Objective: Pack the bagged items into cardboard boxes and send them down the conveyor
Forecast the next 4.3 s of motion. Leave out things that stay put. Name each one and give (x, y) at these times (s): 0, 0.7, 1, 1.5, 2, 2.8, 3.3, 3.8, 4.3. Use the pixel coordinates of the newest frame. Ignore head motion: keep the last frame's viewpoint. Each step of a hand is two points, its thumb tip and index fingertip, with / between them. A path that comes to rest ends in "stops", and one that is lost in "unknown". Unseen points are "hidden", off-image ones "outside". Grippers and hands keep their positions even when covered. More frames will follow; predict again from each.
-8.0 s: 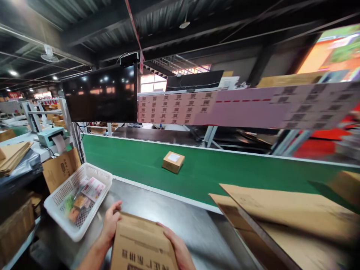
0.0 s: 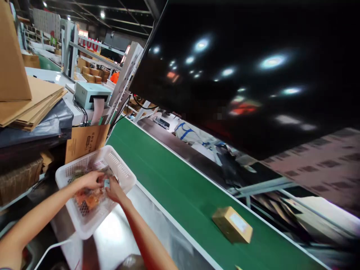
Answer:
bunch of small bagged items: (94, 194) (86, 198) (87, 184) outside outside outside outside stops
pink printed card: (115, 165) (115, 165) (115, 165) (115, 165) (115, 165) (140, 181) outside outside outside
right hand: (104, 188)/(100, 179) (83, 202)/(87, 187) (87, 187)/(90, 178) outside/(169, 268) outside outside outside outside outside

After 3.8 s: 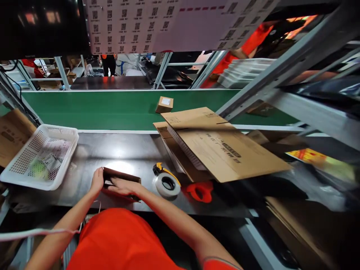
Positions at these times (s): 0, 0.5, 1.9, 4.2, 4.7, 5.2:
small cardboard box: (121, 184) (122, 185) (117, 187) (118, 187) (113, 187) (113, 187)
yellow tape dispenser with tape roll: (166, 182) (166, 182) (166, 182) (130, 177) (128, 180) (129, 181)
pink printed card: (111, 181) (117, 181) (122, 188) hidden hidden hidden
left hand: (100, 168)/(104, 170) (109, 172)/(109, 175) unknown
right hand: (110, 182)/(112, 182) (129, 188)/(125, 184) (127, 205)/(127, 185) (138, 182)/(126, 174) (136, 185)/(122, 178) (136, 186)/(124, 178)

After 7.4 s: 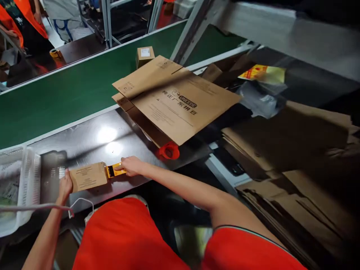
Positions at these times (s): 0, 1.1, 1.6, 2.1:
pink and white printed slip: (27, 175) (27, 175) (23, 174) (85, 180)

